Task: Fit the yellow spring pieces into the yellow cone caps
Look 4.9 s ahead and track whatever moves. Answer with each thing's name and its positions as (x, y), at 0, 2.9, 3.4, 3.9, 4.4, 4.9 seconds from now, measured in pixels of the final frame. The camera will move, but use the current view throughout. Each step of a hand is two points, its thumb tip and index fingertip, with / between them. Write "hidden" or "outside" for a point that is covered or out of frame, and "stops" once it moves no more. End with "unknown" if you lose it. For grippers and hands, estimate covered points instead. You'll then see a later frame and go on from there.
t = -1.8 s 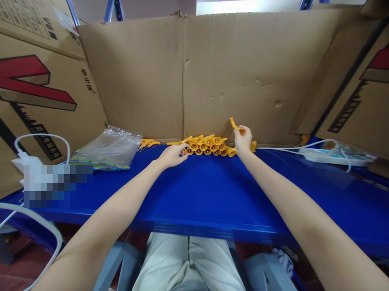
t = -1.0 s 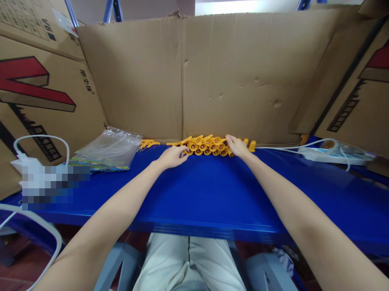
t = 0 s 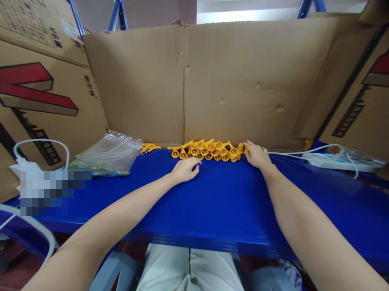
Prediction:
yellow T-shaped spring piece: (146, 148) (152, 148) (155, 144) (165, 154) (168, 148) (183, 157)
yellow cone cap: (241, 148) (241, 148) (241, 148) (241, 148) (256, 147) (214, 159)
left hand: (197, 167)/(201, 166) (150, 153)/(151, 151) (153, 143)/(153, 140) (168, 149)/(165, 150) (169, 150)/(167, 152) (182, 160)/(182, 156)
right hand: (246, 153)/(242, 143) (244, 156)/(247, 155) (242, 156)/(246, 154) (243, 157)/(248, 156) (249, 149)/(254, 146) (211, 164)/(210, 159)

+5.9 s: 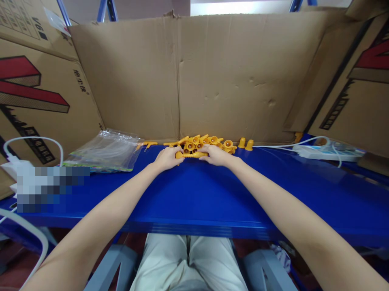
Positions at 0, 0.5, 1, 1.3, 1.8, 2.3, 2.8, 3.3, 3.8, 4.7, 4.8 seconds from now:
right hand: (200, 158)/(196, 155) (200, 160)/(197, 159) (200, 152)/(203, 156) (201, 145)/(204, 160) (197, 157)/(197, 147) (196, 158)/(196, 155) (195, 155)/(200, 158) (194, 157)/(198, 156) (194, 152)/(200, 159) (194, 156)/(198, 159) (194, 156)/(198, 159)

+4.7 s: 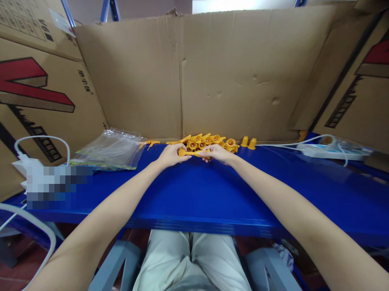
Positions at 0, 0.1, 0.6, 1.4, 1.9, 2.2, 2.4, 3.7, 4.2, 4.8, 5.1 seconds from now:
yellow T-shaped spring piece: (185, 153) (184, 153) (184, 152) (181, 143) (195, 123) (191, 137) (191, 137) (200, 133) stops
yellow cone cap: (201, 154) (201, 154) (201, 153) (197, 146) (204, 127) (196, 138) (196, 138) (201, 137) stops
left hand: (190, 157)/(185, 153) (189, 157)/(185, 153) (189, 156)/(184, 152) (185, 148)/(182, 140) (181, 149)/(183, 141) (182, 152)/(184, 146) (183, 152)/(185, 148) (185, 156)/(187, 155) (186, 156)/(187, 156) stops
right hand: (197, 155)/(201, 157) (197, 154)/(200, 158) (195, 152)/(200, 155) (192, 143)/(193, 145) (204, 128)/(201, 123) (202, 139)/(198, 136) (199, 141)/(196, 137) (237, 142)/(236, 137) (239, 148)/(236, 146) (242, 146)/(238, 142) (243, 148)/(245, 135)

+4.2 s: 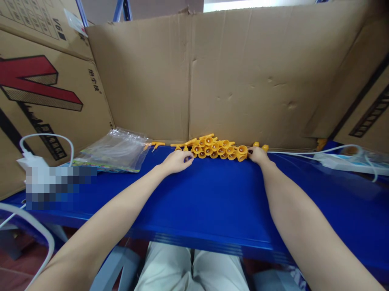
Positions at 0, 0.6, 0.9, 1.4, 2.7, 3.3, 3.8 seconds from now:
yellow cone cap: (256, 145) (256, 146) (257, 148) (258, 148) (262, 152) stops
left hand: (191, 161)/(193, 161) (191, 161)/(192, 162) (191, 161)/(192, 163) (191, 162)/(192, 163) (152, 156)/(145, 149) (147, 153)/(141, 147) (149, 142)/(144, 140)
right hand: (248, 154)/(244, 152) (251, 152)/(247, 147) (253, 154)/(255, 141) (260, 148)/(257, 144) (252, 154)/(256, 154) stops

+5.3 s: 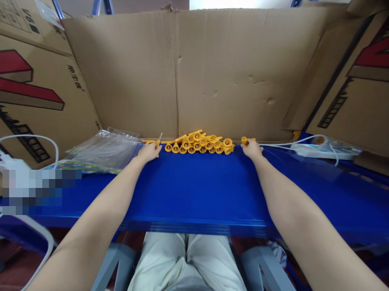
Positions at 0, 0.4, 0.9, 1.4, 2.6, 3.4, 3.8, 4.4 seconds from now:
yellow T-shaped spring piece: (157, 144) (159, 148) (159, 149) (165, 148) (177, 152) (182, 152) stops
yellow cone cap: (244, 141) (222, 127) (189, 151) (190, 154) (193, 151) stops
left hand: (161, 147)/(158, 151) (163, 149)/(161, 145) (162, 150)/(161, 147) (166, 155)/(164, 150) (177, 155)/(177, 154) (180, 155)/(180, 154) stops
right hand: (240, 146)/(242, 145) (221, 130)/(221, 124) (191, 155)/(187, 152) (192, 158)/(189, 156) (194, 156)/(191, 152) (193, 149)/(193, 153) (195, 150)/(196, 152) (195, 143)/(196, 157)

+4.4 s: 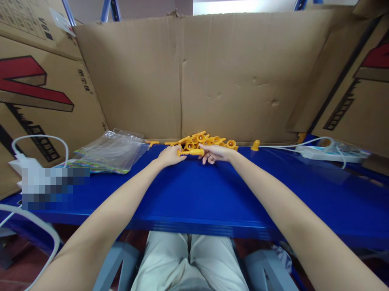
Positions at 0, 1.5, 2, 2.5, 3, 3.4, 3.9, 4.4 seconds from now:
right hand: (198, 144)/(199, 157) (197, 155)/(200, 154) (197, 149)/(199, 157) (198, 148)/(199, 158) (198, 146)/(199, 158) (198, 146)/(199, 158) stops

